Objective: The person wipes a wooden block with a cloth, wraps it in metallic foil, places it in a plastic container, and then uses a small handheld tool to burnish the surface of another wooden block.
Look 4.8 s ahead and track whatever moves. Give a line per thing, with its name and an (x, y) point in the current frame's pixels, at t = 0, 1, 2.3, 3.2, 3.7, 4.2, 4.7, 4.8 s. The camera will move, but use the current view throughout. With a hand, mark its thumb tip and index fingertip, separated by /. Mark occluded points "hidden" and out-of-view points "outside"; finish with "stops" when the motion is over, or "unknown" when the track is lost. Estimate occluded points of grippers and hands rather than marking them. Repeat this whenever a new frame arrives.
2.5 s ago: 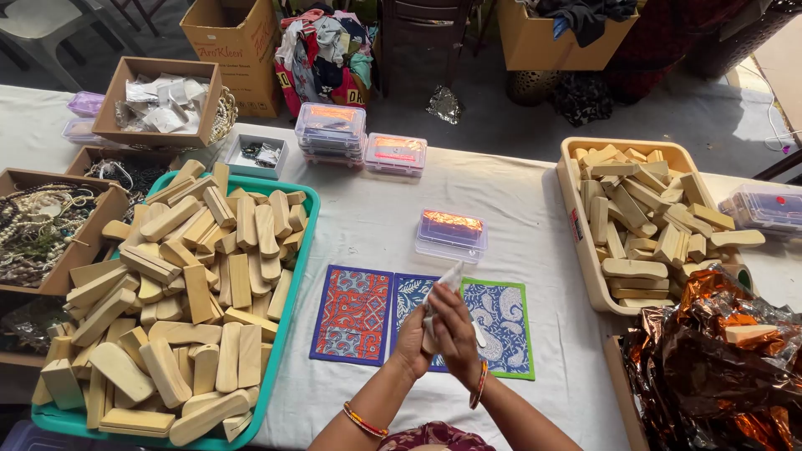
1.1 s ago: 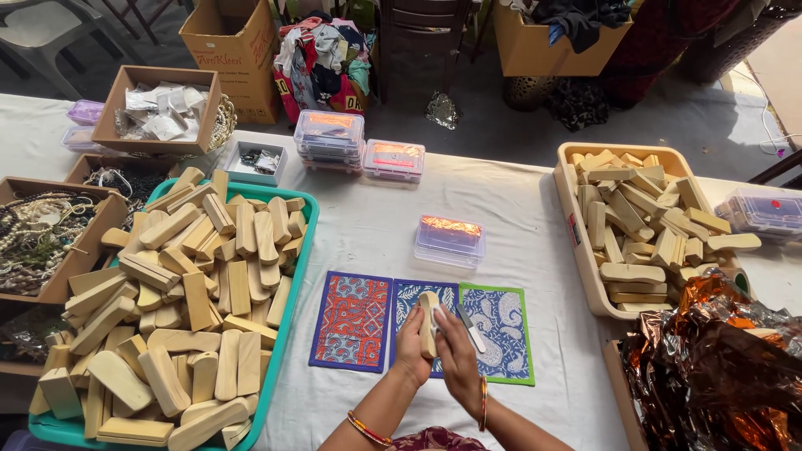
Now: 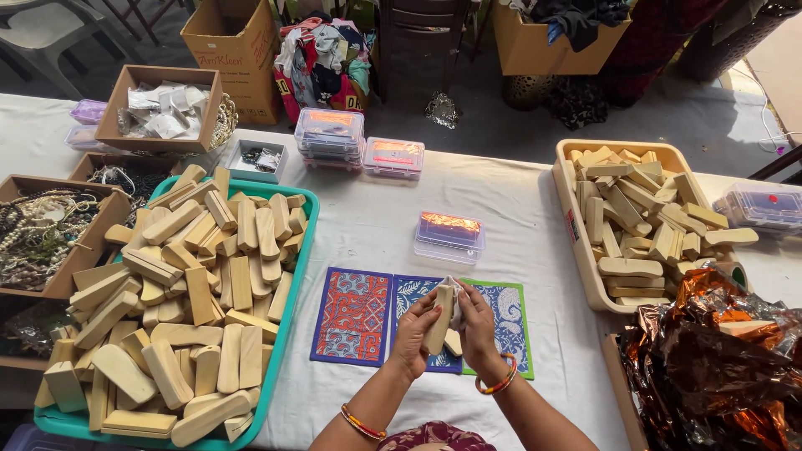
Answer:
white cloth: (455, 302) (452, 304) (485, 319) (461, 332) (452, 304) (430, 330) (442, 304) (447, 304)
rounded wooden block: (437, 319) (434, 319) (452, 334) (445, 324) (439, 333) (419, 306) (436, 336) (440, 334)
left hand: (438, 306)/(441, 290) (413, 290)/(448, 287) (456, 312)/(468, 300) (437, 305)/(450, 297) (436, 300)/(445, 284) (415, 293)/(419, 279) (435, 308)/(446, 293) (433, 301)/(437, 289)
right hand: (462, 295)/(453, 282) (432, 346)/(428, 321) (459, 357)/(455, 326) (455, 338)/(449, 311) (457, 315)/(451, 299) (433, 336)/(429, 324) (442, 317)/(436, 304) (454, 306)/(451, 292)

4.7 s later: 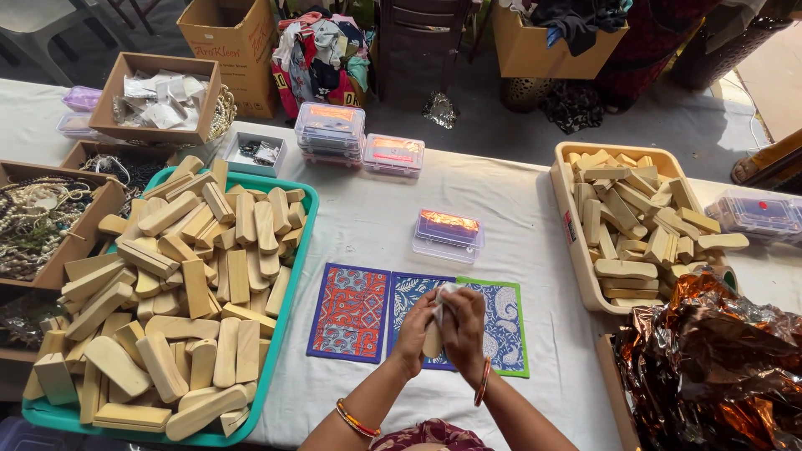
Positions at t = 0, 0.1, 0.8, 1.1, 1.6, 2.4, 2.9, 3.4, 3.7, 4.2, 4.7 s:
white cloth: (442, 299) (446, 299) (443, 305) (443, 312) (443, 312) (453, 330) (499, 311) (499, 311) (499, 311) (491, 300) (508, 334)
rounded wooden block: (434, 332) (438, 331) (433, 337) (437, 344) (430, 332) (404, 327) (421, 332) (415, 324) (411, 319) (404, 310) (404, 310)
rounded wooden block: hidden hidden hidden hidden hidden (431, 322) (431, 338) (419, 320) stops
silver and copper foil sheet: hidden hidden hidden hidden hidden (190, 100) (190, 100) (190, 100) (197, 108) (425, 237) (525, 333)
left hand: (433, 305)/(444, 290) (430, 298)/(435, 286) (430, 305)/(436, 287) (431, 304)/(448, 303) (427, 301)/(435, 293) (404, 312)/(407, 311) (428, 321)/(412, 301) (248, 142)/(215, 124) (239, 150)/(225, 146) (442, 280)/(463, 268) (485, 379)/(482, 376)
right hand: (439, 313)/(434, 301) (452, 302)/(450, 289) (444, 316)/(441, 301) (439, 316)/(437, 302) (450, 330)/(442, 311) (432, 338)/(438, 327) (438, 332)/(449, 305) (421, 373)/(422, 346) (425, 385)/(426, 365) (486, 334)/(485, 315) (505, 353)/(499, 332)

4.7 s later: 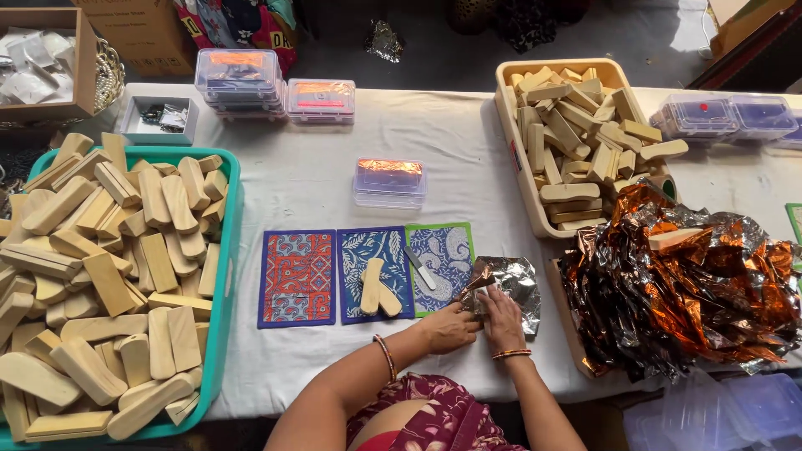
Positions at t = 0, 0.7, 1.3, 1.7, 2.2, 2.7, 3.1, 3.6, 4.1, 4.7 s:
white cloth: (486, 296) (524, 311) (524, 311) (524, 311) (524, 311) (530, 302) (536, 309) (557, 315) stops
rounded wooden block: (371, 286) (398, 297) (400, 295) (410, 311) (409, 311) (412, 312) (413, 302) (412, 300) (408, 302) (417, 274)
rounded wooden block: (386, 297) (411, 296) (408, 288) (412, 301) (411, 300) (414, 301) (413, 292) (413, 290) (407, 290) (422, 268)
silver and copper foil sheet: (504, 293) (521, 313) (521, 313) (521, 313) (521, 304) (522, 308) (524, 306) (543, 312) stops
small flat metal file: (420, 268) (420, 268) (420, 268) (420, 268) (420, 268) (420, 268) (420, 268) (420, 268) (436, 264) (418, 277)
left hand: (466, 340)/(465, 338) (401, 291)/(390, 284) (409, 302)/(386, 260) (394, 314)/(402, 292) (391, 315)/(394, 295) (404, 328)/(403, 278) (401, 311)/(405, 280) (403, 313)/(407, 280) (403, 316)/(401, 278) (413, 278)/(409, 260)
right hand: (486, 313)/(479, 294) (412, 307)/(423, 296) (414, 312)/(419, 287) (443, 314)/(464, 301) (465, 322)/(472, 307) (504, 311)/(507, 309) (487, 312)/(497, 299) (481, 299)/(496, 280) (443, 284)/(443, 271) (436, 292)/(430, 278)

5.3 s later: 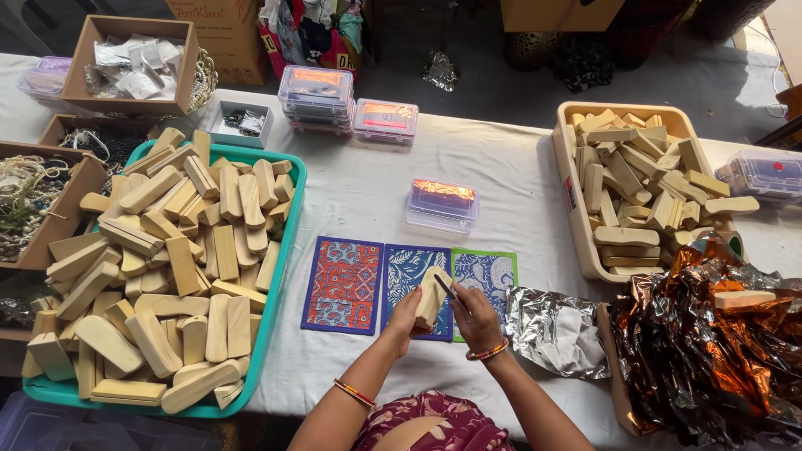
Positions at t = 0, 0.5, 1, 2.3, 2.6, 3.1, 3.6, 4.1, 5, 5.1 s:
rounded wooden block: (429, 297) (434, 297) (433, 298) (427, 282) (422, 286) (421, 284) (424, 283) (426, 295) (420, 284) (401, 293)
rounded wooden block: (439, 294) (444, 301) (443, 303) (439, 284) (431, 289) (431, 288) (433, 286) (434, 297) (423, 290) (420, 291)
small flat metal file: (446, 289) (439, 306) (436, 306) (426, 296) (445, 269) (445, 270) (442, 278) (435, 295) (467, 301) (467, 301)
left hand: (418, 286)/(430, 292) (422, 288)/(437, 297) (422, 286)/(434, 298) (417, 272)/(428, 281) (415, 272)/(426, 281) (415, 271)/(428, 280) (434, 289)/(413, 269) (432, 311)/(408, 261) (437, 305)/(410, 261) (458, 300)/(439, 258)
right hand: (455, 302)/(454, 285) (452, 319)/(444, 302) (453, 317)/(440, 302) (446, 300)/(435, 285) (450, 294)/(437, 279) (450, 297)/(441, 282) (458, 294)/(451, 279) (445, 314)/(440, 299) (578, 298)/(592, 287) (698, 303)/(724, 301)

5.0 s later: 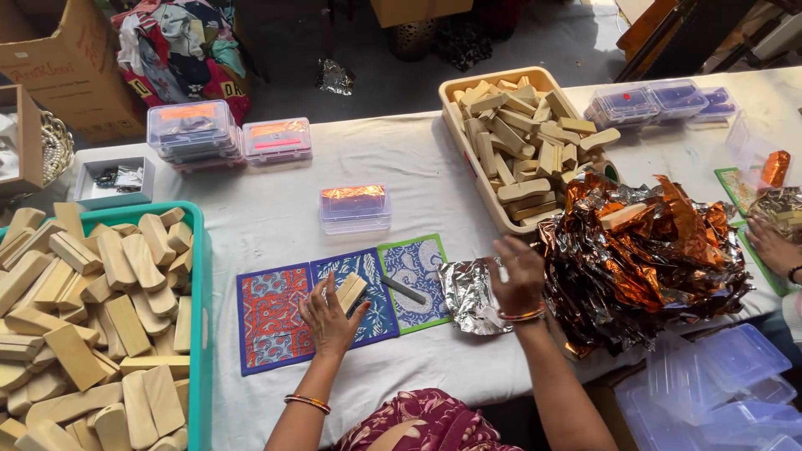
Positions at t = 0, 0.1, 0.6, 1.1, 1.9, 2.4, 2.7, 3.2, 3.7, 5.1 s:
rounded wooden block: (346, 292) (330, 307) (330, 307) (330, 307) (335, 300) (292, 318) (328, 313) (330, 327) (335, 332) (342, 334)
rounded wooden block: (355, 296) (352, 298) (338, 310) (338, 310) (340, 290) (305, 309) (336, 304) (335, 318) (338, 322) (345, 324)
silver and copper foil sheet: hidden hidden (717, 191) (379, 252) (260, 296) (296, 296) (321, 308) (313, 297) (323, 307) (323, 307)
left hand: (371, 305)/(331, 273) (388, 294)/(357, 261) (479, 294)/(480, 259) (345, 278)/(341, 251) (300, 333)/(283, 319) (357, 346)/(338, 330) (358, 364)/(349, 349) (323, 337)/(324, 316) (322, 347)/(324, 322) (343, 351)/(336, 325)
right hand: (489, 256)/(496, 242) (580, 228)/(598, 220) (735, 201)/(746, 209) (424, 273)/(419, 262) (362, 304)/(345, 276) (309, 331)/(303, 308) (349, 322)/(338, 298) (342, 313)/(344, 288) (366, 332)/(367, 286) (367, 339)/(356, 317)

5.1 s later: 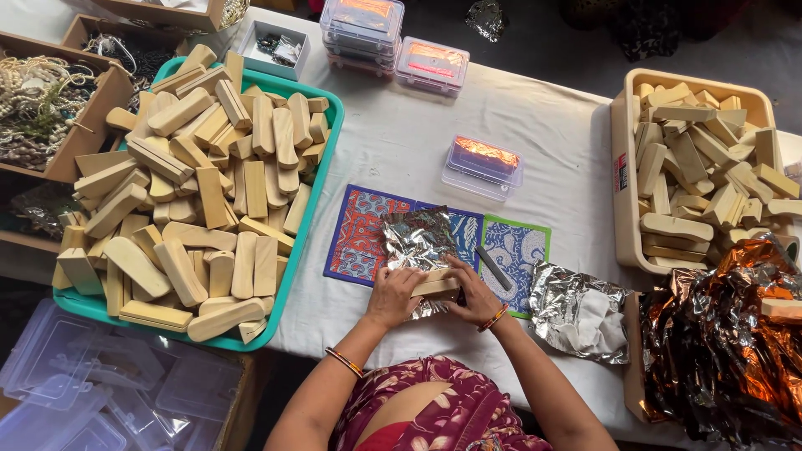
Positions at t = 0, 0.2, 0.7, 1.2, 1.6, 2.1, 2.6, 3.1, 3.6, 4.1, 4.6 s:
rounded wooden block: (434, 287) (434, 287) (432, 283) (433, 277) (438, 277) (434, 273) (432, 277) (425, 276) (415, 276) (426, 273) hidden
left hand: (420, 299)/(425, 274) (420, 298)/(427, 276) (425, 294)/(422, 288) (423, 285)/(416, 284) (424, 287)/(418, 282) (420, 283)/(414, 281) (422, 282)/(425, 275) (421, 280)/(425, 273) (366, 274)/(357, 254) (424, 297)/(422, 274) (426, 265)/(420, 264)
right hand: (447, 301)/(447, 276) (443, 314)/(445, 292) (445, 292)/(450, 286) (448, 275)/(455, 273) (451, 290)/(461, 281) (448, 283)/(459, 282) (446, 287)/(446, 276) (439, 293)/(428, 277) (440, 293)/(430, 280) (440, 289)/(430, 274) (442, 275)/(433, 262)

